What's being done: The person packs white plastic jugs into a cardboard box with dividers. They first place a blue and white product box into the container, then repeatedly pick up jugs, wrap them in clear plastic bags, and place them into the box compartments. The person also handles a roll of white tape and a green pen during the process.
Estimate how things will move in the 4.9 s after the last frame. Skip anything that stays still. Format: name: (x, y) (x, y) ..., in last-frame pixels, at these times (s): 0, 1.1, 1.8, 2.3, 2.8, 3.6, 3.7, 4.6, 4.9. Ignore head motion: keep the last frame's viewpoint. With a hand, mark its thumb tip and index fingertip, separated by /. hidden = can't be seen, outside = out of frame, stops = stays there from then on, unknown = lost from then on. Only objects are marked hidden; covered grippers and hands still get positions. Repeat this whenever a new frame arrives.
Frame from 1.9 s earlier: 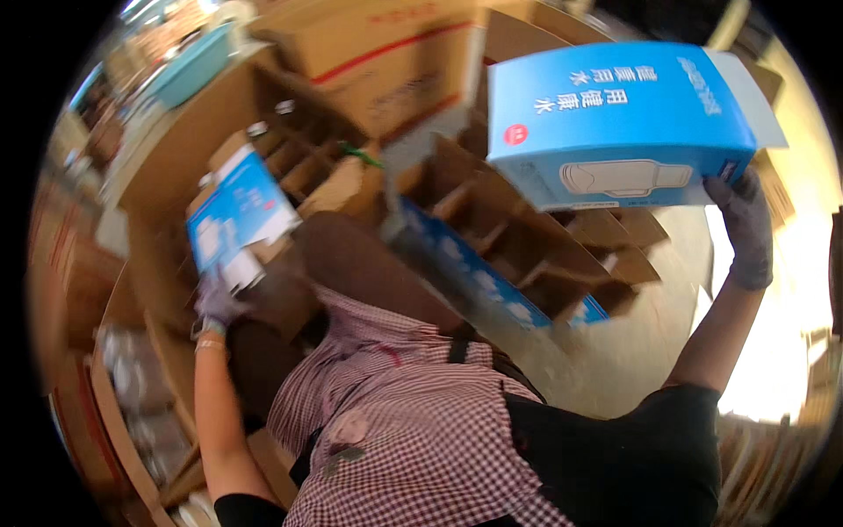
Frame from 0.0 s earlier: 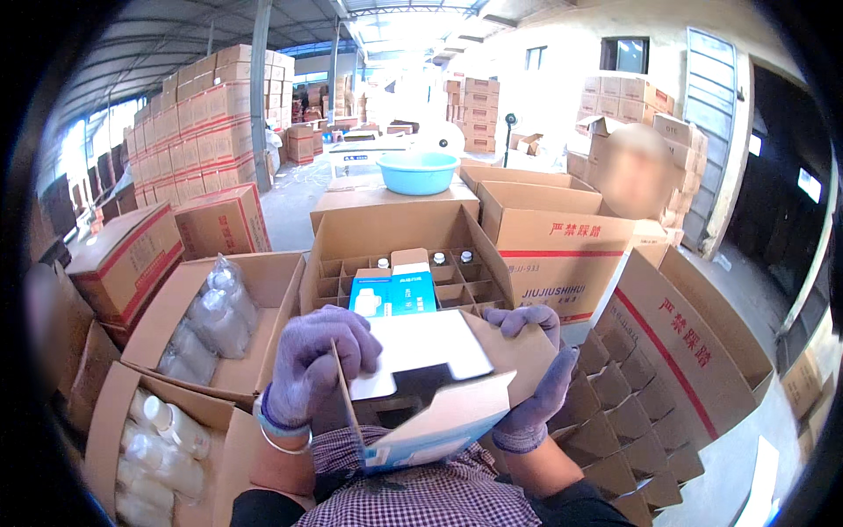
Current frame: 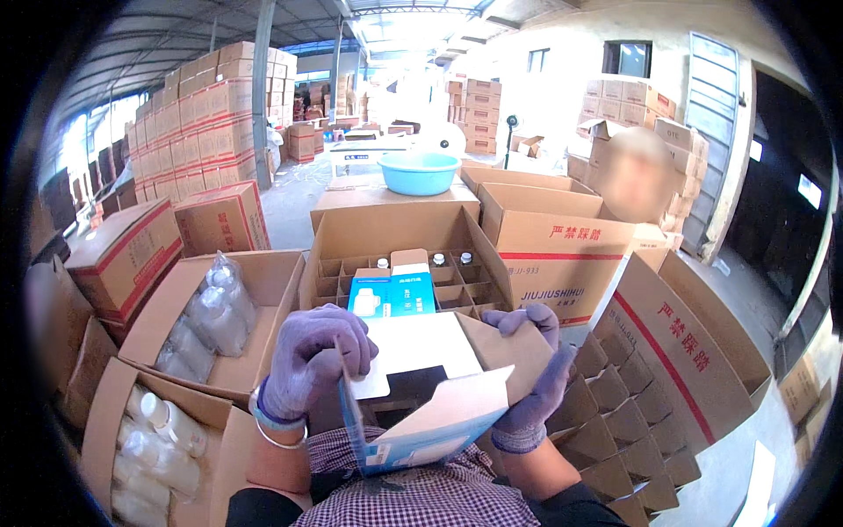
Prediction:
blue and white product box: (428, 389) (441, 417) (525, 380) (506, 399) (499, 403) hidden hidden hidden hidden
blue and white product box: (394, 290) (394, 290) (394, 290) (394, 290) (421, 238) (411, 365) (413, 356) (393, 358) (440, 441)
left hand: (351, 357)/(354, 364) (350, 488)/(361, 481) (359, 356)/(358, 318) (355, 361)/(366, 332) (354, 337)/(360, 331) (308, 293)/(279, 222) (338, 326)/(353, 303) (369, 314)/(381, 323) (375, 363)/(396, 347)
right hand: (574, 350)/(523, 306) (461, 313)/(444, 298) (533, 376)/(539, 377) (477, 398)/(479, 403) (481, 399)/(494, 405) (539, 382)/(465, 326) (472, 336)/(477, 286) (425, 411)/(425, 358) (507, 288)/(473, 266)

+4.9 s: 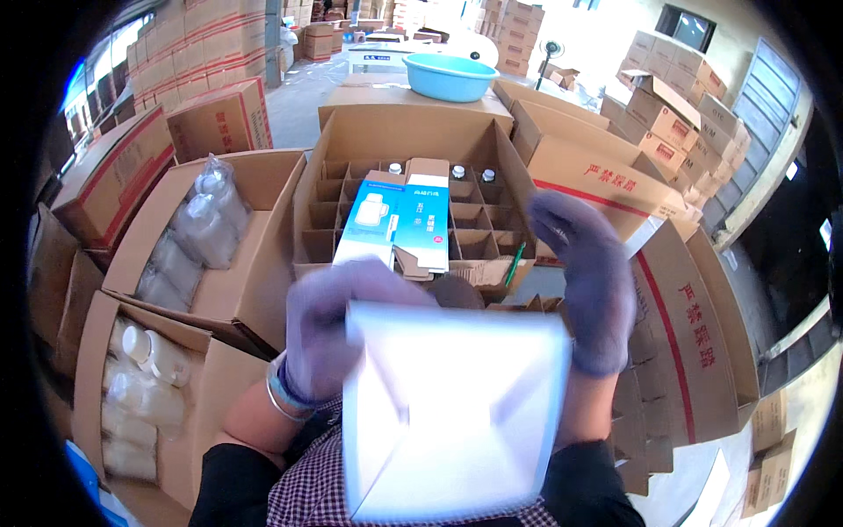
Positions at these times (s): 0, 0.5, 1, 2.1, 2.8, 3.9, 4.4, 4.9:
blue and white product box: (450, 408) (587, 342) (521, 382) hidden hidden hidden hidden hidden
blue and white product box: (398, 221) (398, 221) (406, 224) (376, 278) (376, 317) (408, 312) (422, 327) (513, 382)
left hand: (391, 332)/(420, 302) (400, 245)/(403, 200) (347, 271)/(364, 237) (185, 175)/(201, 98) (315, 271)/(301, 162) (399, 263)/(400, 220) (380, 247)/(396, 238) (444, 408)/(446, 368)
right hand: (588, 249)/(536, 202) (685, 308)/(679, 282) (497, 385)/(502, 391) (495, 313)/(481, 254) (574, 335)/(516, 257) (410, 367)/(433, 253) (433, 386)/(440, 317) (511, 283)/(505, 256)

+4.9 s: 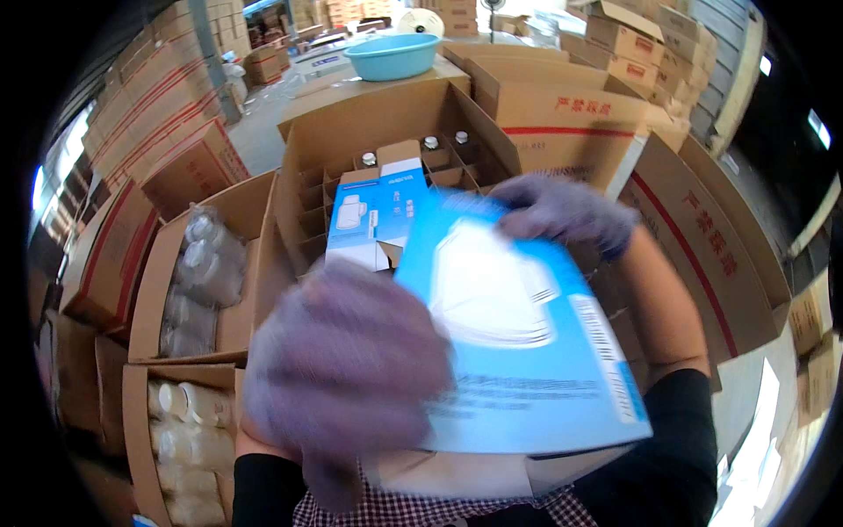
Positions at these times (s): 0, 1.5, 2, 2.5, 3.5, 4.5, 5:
blue and white product box: (373, 211) (368, 285) (413, 273) (401, 299) (513, 347) (599, 405) (559, 357)
blue and white product box: hidden (394, 188) (394, 188) (394, 188) (394, 188) (366, 157) (355, 310)
left hand: (411, 381)/(405, 338) (229, 250)/(208, 184) (310, 341)/(323, 225) (375, 230)/(369, 199) (402, 286)/(399, 228) (299, 150)/(289, 122) (306, 225)/(276, 188)
right hand: (489, 232)/(484, 207) (524, 352)/(446, 284) (627, 166)/(492, 154) (413, 343)/(420, 207) (523, 205)/(513, 179) (550, 414)/(559, 414) (542, 364)/(553, 360)

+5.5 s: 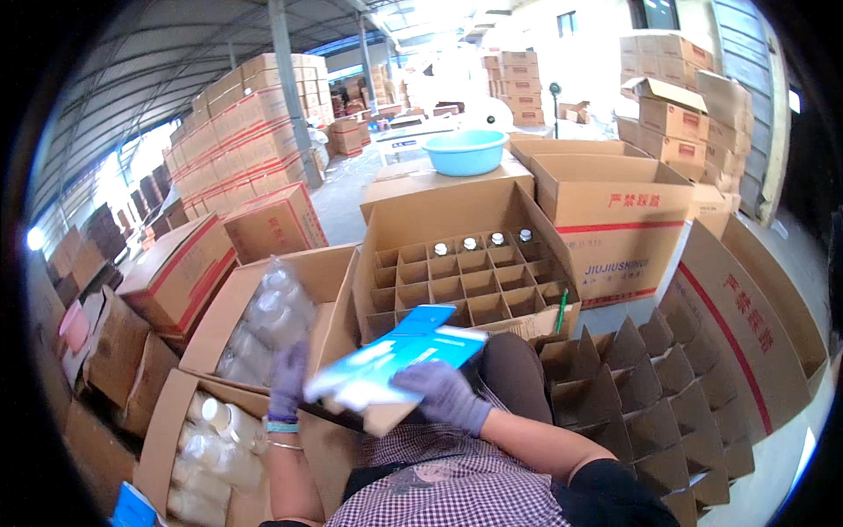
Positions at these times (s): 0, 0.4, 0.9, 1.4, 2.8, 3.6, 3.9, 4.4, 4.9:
blue and white product box: (395, 362) (409, 307) (473, 362) (452, 391) (576, 475) outside hidden hidden hidden
left hand: (299, 347)/(301, 337) (426, 360)/(406, 322) (314, 300)/(281, 253) (301, 355)/(340, 348) outside/(512, 458) (544, 375)/(557, 338) (478, 374)/(476, 341) (379, 427)/(383, 419) (397, 444)/(388, 444)
right hand: (413, 400)/(394, 380) (427, 394)/(419, 319) (577, 403)/(569, 277) (493, 402)/(536, 303) (532, 309)/(518, 287) outside (592, 520)/(596, 520) (596, 469)/(597, 467) (579, 462)/(578, 458)

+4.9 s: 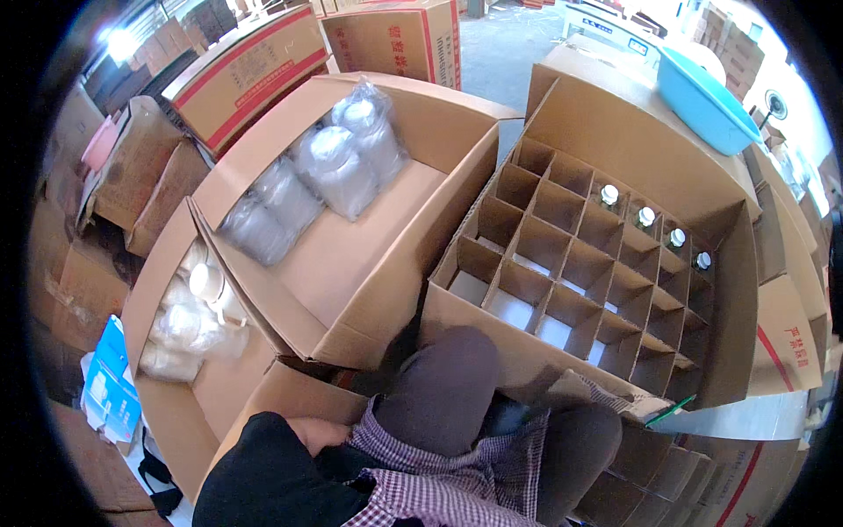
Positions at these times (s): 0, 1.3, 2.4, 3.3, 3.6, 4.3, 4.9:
cardboard carton of white jugs: (217, 356) (223, 357) (122, 440) (150, 399) (186, 395) (233, 347) (233, 347)
white plastic jug: (221, 292) (221, 292) (139, 350) (223, 363) (262, 358) (288, 342) (306, 322)
white jug cap: (205, 281) (205, 281) (144, 368) (246, 403) (293, 389) (352, 391) (462, 384)
left hand: (405, 389)/(397, 377) (181, 393)/(181, 392) (138, 499)/(135, 494) (159, 451)/(158, 451) (174, 427)/(167, 429) (284, 329)/(266, 316) (235, 418)/(177, 309)
right hand: (546, 508)/(549, 502) (265, 333)/(268, 301) (248, 348)/(234, 318) (256, 313)/(247, 292) (282, 313)/(268, 288) (468, 396)/(469, 355) (489, 350)/(450, 327)

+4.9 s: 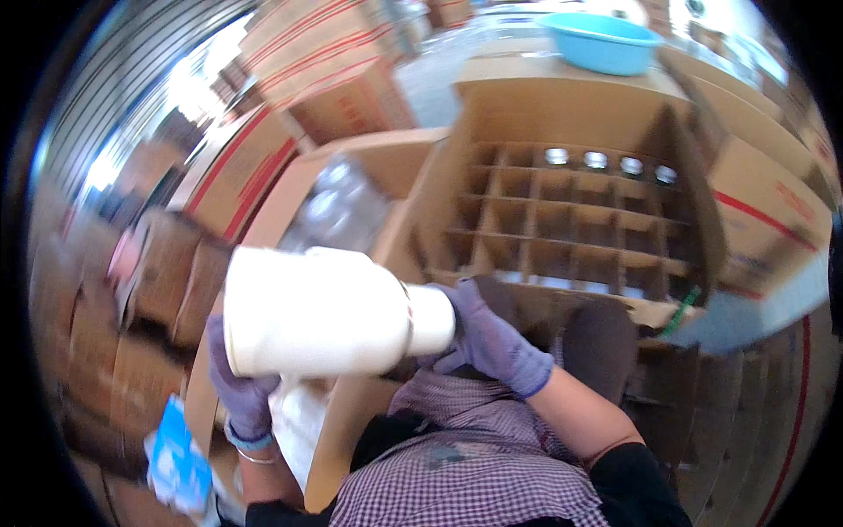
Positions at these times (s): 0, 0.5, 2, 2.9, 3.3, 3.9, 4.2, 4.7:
white plastic jug: (323, 314) (473, 253) (619, 271) (622, 312) (548, 372) (504, 330) (463, 361) (437, 371)
white jug cap: (428, 320) (627, 249) stops
white plastic ring: (233, 314) (403, 224) (498, 217) stops
silver glass flask liner: (557, 158) (557, 158) (557, 158) (525, 196) (447, 385) (481, 382) (502, 380) (485, 392)
left hand: (277, 365)/(236, 317) (385, 238)/(405, 233) (536, 223)/(519, 199) (516, 214)/(496, 129) (453, 404)/(455, 320) (474, 350)/(482, 314) (479, 384)/(489, 322) (434, 358)/(446, 317)
right hand: (448, 297)/(428, 299) (614, 257)/(632, 218) (642, 339)/(686, 317) (672, 322)/(689, 306) (631, 332)/(624, 306) (564, 364)/(593, 324) (467, 421)/(517, 331) (446, 439)/(495, 357)

